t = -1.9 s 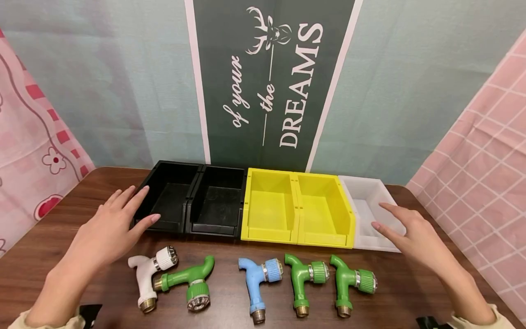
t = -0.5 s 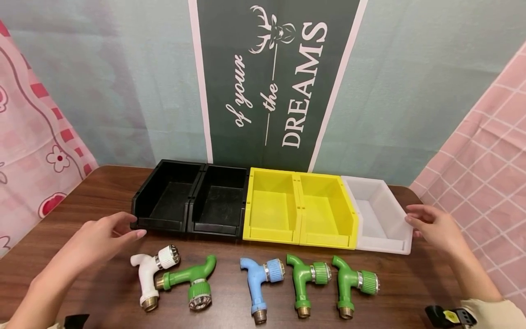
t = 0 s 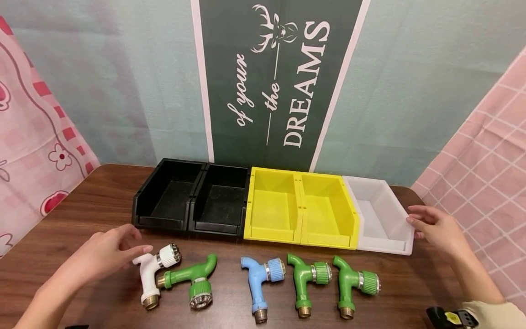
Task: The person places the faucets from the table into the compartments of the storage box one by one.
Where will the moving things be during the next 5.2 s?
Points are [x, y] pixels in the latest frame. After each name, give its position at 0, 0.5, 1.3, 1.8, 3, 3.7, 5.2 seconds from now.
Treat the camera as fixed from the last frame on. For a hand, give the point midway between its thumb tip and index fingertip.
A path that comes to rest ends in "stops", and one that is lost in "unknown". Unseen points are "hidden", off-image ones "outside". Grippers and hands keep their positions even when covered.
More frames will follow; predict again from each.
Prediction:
white faucet: [151, 267] [151, 267] [152, 265] [156, 258] [158, 255] [156, 254] [157, 209]
left hand: [147, 248] [152, 261] [152, 269] [153, 261] [147, 272] [143, 274] [146, 227]

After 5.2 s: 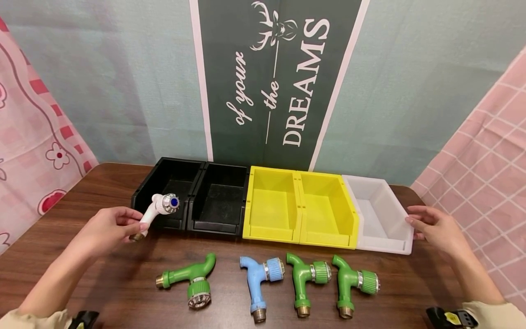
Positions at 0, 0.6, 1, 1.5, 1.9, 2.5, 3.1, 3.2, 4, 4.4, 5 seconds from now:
white faucet: [155, 208] [158, 198] [164, 192] [168, 188] [168, 189] [171, 193] stops
left hand: [144, 226] [149, 215] [155, 210] [161, 203] [161, 203] [163, 202] [162, 200] [162, 199] [165, 201] [167, 207] [171, 224]

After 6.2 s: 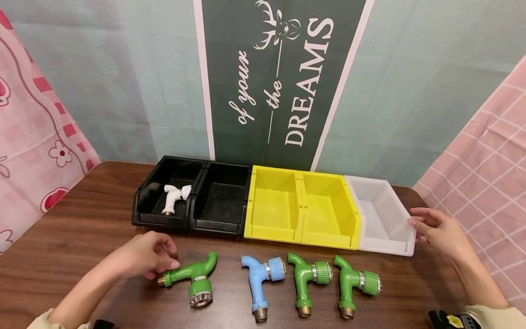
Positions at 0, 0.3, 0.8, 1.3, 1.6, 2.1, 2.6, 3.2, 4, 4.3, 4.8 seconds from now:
green faucet: [197, 272] [197, 272] [197, 272] [195, 263] [192, 261] [192, 261] [193, 259] [192, 258] [194, 242] [198, 230] [206, 218]
left hand: [179, 263] [178, 270] [176, 276] [173, 272] [171, 270] [169, 273] [171, 271] [170, 272] [173, 258] [180, 248] [191, 236]

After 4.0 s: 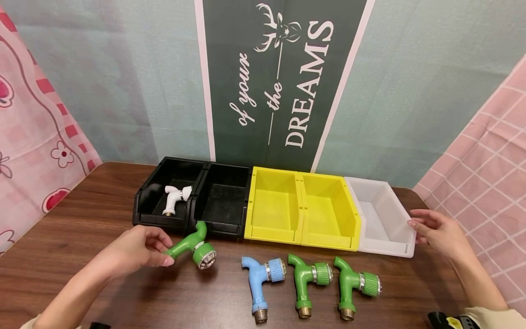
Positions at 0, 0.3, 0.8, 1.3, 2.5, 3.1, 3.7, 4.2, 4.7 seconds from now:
green faucet: [195, 242] [199, 230] [206, 218] [211, 209] [220, 191] [221, 189] [221, 188] [222, 194] [221, 199]
left hand: [173, 258] [181, 248] [191, 236] [197, 225] [210, 204] [212, 199] stops

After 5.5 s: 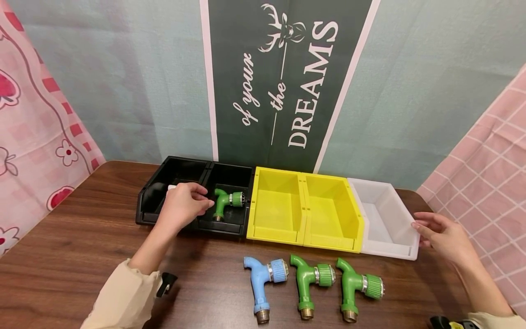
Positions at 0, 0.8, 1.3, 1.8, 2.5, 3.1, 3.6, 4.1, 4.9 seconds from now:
left hand: [213, 200] [192, 195] [173, 193] [152, 194] [140, 194] [141, 194] [144, 194] stops

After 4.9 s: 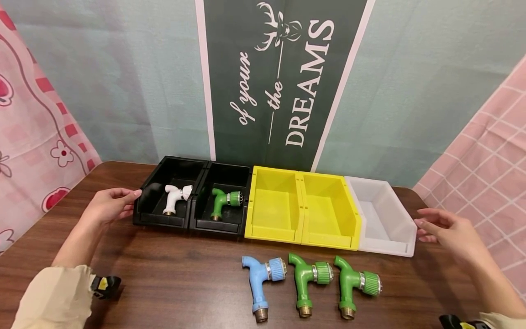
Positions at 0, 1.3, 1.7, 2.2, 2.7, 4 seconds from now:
right hand: [427, 219] [401, 252] [391, 262] [385, 269] [379, 277] [380, 270]

